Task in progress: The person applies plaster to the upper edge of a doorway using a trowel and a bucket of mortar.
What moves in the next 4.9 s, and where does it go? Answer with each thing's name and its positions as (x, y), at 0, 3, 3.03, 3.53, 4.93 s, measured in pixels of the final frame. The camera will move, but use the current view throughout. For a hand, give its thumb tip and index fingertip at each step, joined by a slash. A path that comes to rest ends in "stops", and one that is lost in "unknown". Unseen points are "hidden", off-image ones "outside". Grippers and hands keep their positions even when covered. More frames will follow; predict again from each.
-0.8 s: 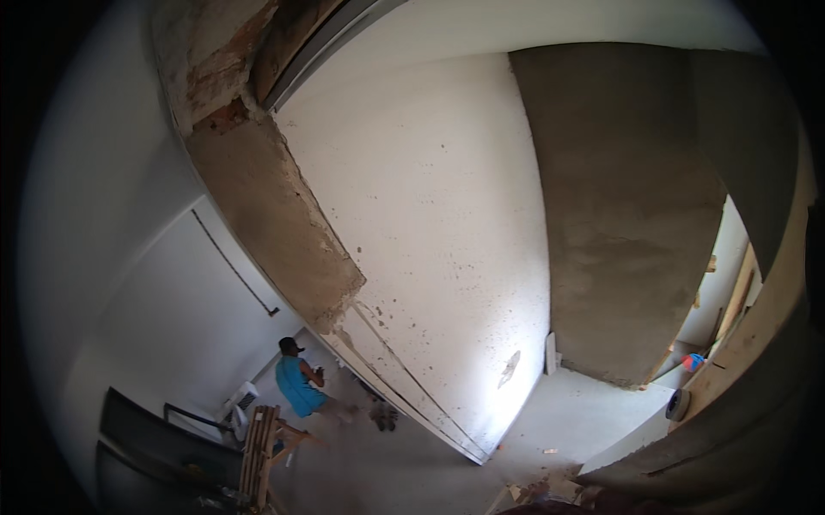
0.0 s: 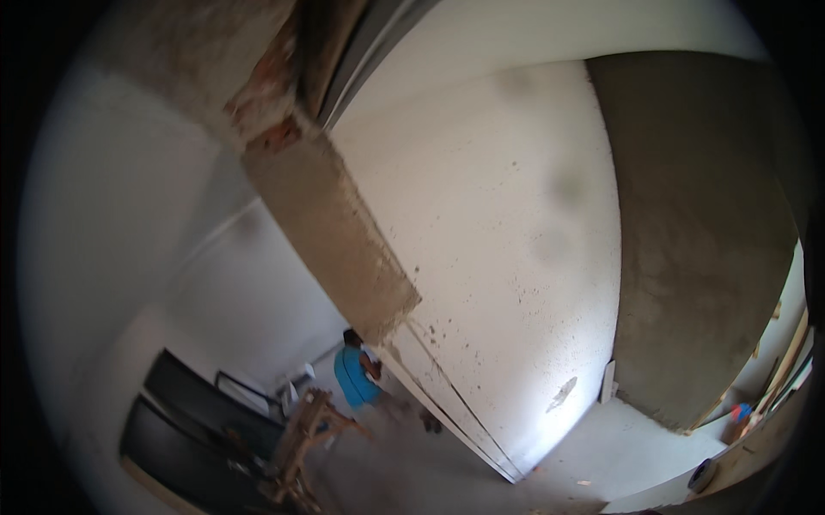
orange mortar bucket: hidden outside outside outside (421, 514)
wooden-handled metal trowel: hidden outside outside (432, 514) outside
left hand: (454, 511)/(457, 510) outside outside outside (404, 500)/(403, 488)
right hand: (569, 510)/(571, 500) outside outside (473, 513)/(465, 508) outside

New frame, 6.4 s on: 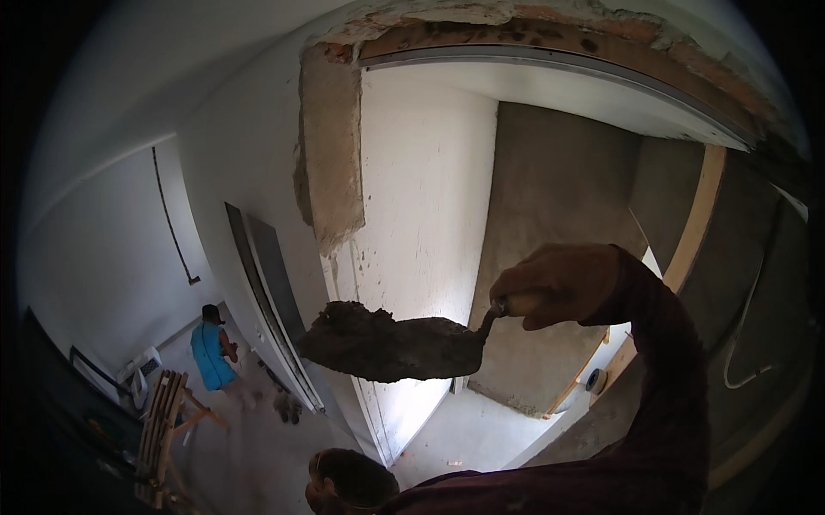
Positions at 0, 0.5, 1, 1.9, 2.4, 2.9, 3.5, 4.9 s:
orange mortar bucket: (353, 479) (406, 398) (439, 299) (416, 333) (425, 380) (433, 410) (447, 433) (427, 419)
wooden-handled metal trowel: (425, 348) (576, 104) (510, 91) (541, 89) (564, 149) (480, 411) (445, 459) (639, 188)
left hand: (329, 478)/(325, 481) (373, 387)/(368, 386) (411, 275)/(406, 286) (395, 304)/(389, 311) (406, 348)/(400, 351) (420, 370)/(406, 373) (438, 401)/(420, 404) (397, 401)/(388, 407)
right hand: (530, 325)/(502, 302) (610, 155)/(600, 146) (551, 138)/(551, 115) (573, 130)/(579, 119) (595, 203)/(602, 190) (521, 441)/(519, 428) (485, 487)/(481, 470) (674, 238)/(672, 219)

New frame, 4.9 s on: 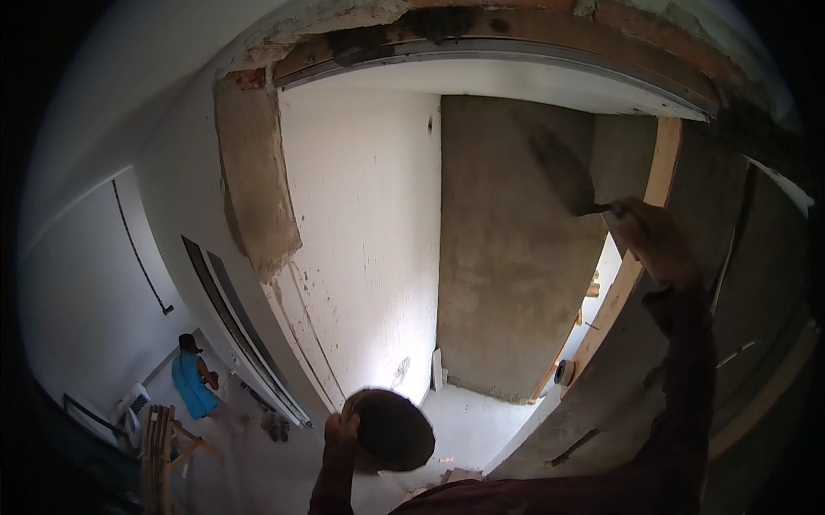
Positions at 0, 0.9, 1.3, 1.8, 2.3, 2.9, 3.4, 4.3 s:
orange mortar bucket: (388, 431) (429, 342) (417, 403) (406, 414) (381, 438) (407, 356) (446, 314) (412, 363)
wooden-handled metal trowel: (570, 178) (483, 306) (449, 416) (431, 436) (452, 347) (522, 72) (527, 49) (483, 348)
left hand: (355, 417)/(349, 423) (408, 297)/(396, 304) (403, 369)/(384, 372) (367, 389)/(356, 400) (354, 425)/(343, 429) (383, 327)/(371, 337) (424, 273)/(413, 276) (396, 318)/(383, 319)
right hand: (617, 230)/(614, 207) (528, 325)/(526, 317) (479, 429)/(475, 422) (495, 443)/(474, 431) (561, 319)/(527, 299) (580, 116)/(584, 101) (572, 76)/(571, 58) (529, 372)/(532, 356)

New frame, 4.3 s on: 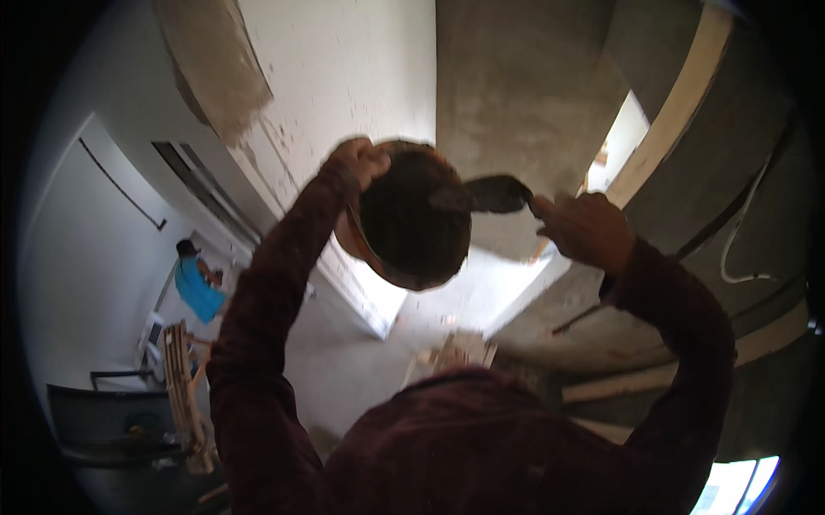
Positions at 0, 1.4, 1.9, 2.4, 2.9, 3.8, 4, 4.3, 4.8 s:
orange mortar bucket: (406, 215) (396, 283) (391, 315) (401, 185) (408, 236) (416, 286) (425, 288) (428, 277) (438, 290)
wooden-handled metal trowel: (492, 194) (451, 177) hidden hidden hidden (456, 277) (451, 279) (469, 270) (476, 293)
left hand: (383, 162)/(368, 166) (366, 274)/(354, 282) (373, 311)/(364, 312) (371, 179)/(357, 179) (384, 209)/(370, 205) (385, 265)/(369, 273) (397, 272)/(378, 275) (405, 263)/(390, 257) (420, 275)/(404, 271)
right hand: (549, 230)/(553, 210) (551, 179)/(527, 159) unknown

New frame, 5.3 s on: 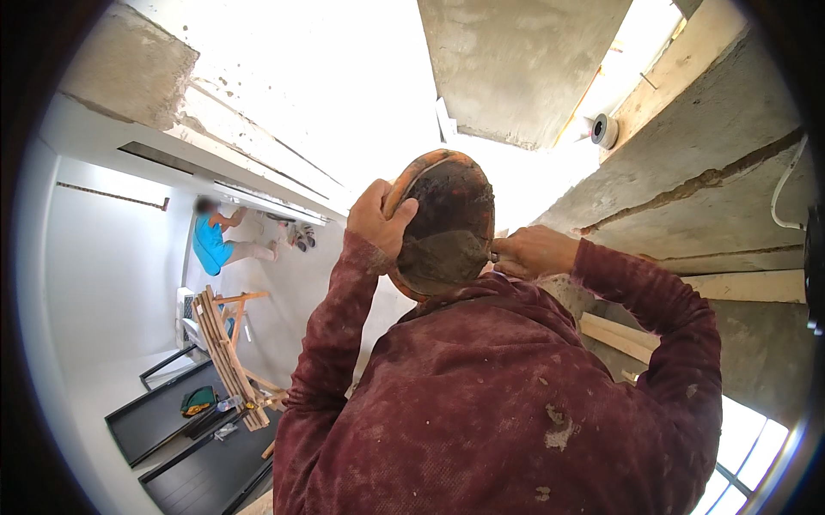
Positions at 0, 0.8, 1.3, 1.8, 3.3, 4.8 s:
orange mortar bucket: (441, 225) (450, 179) (436, 103) outside outside (439, 224)
wooden-handled metal trowel: (454, 254) hidden hidden hidden hidden (484, 207)
left hand: (411, 203)/(390, 208) (409, 160)/(392, 171) (384, 69)/(365, 80) unknown

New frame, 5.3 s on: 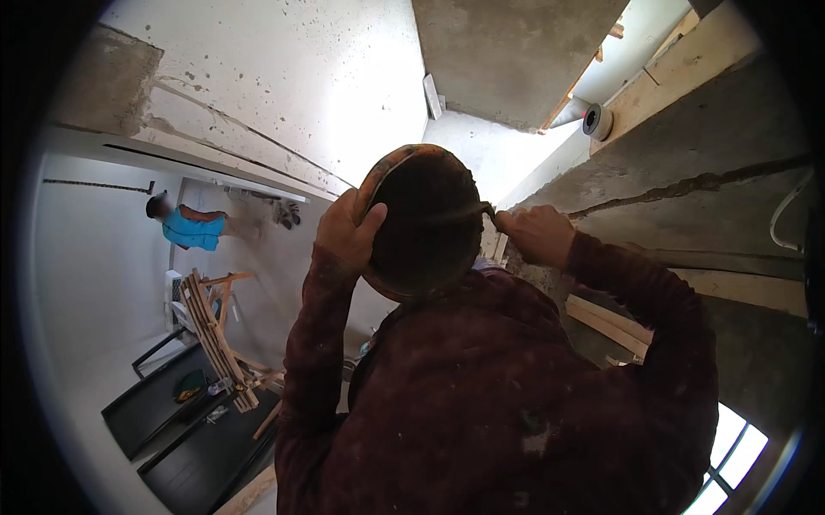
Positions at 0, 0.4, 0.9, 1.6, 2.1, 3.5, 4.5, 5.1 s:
orange mortar bucket: (418, 221) (418, 221) (420, 231) (395, 236) (406, 206) outside (270, 45) (358, 296)
wooden-handled metal trowel: (458, 214) (446, 207) (423, 255) (473, 95) hidden hidden hidden (368, 244)
left hand: (380, 204)/(368, 208) (383, 201)/(373, 203) (392, 208)/(371, 216) (344, 225)/(342, 234) (361, 207)/(357, 212) unknown
right hand: (518, 235)/(512, 222) (511, 208)/(504, 199) (482, 253)/(468, 239) (557, 172)/(577, 155) unknown

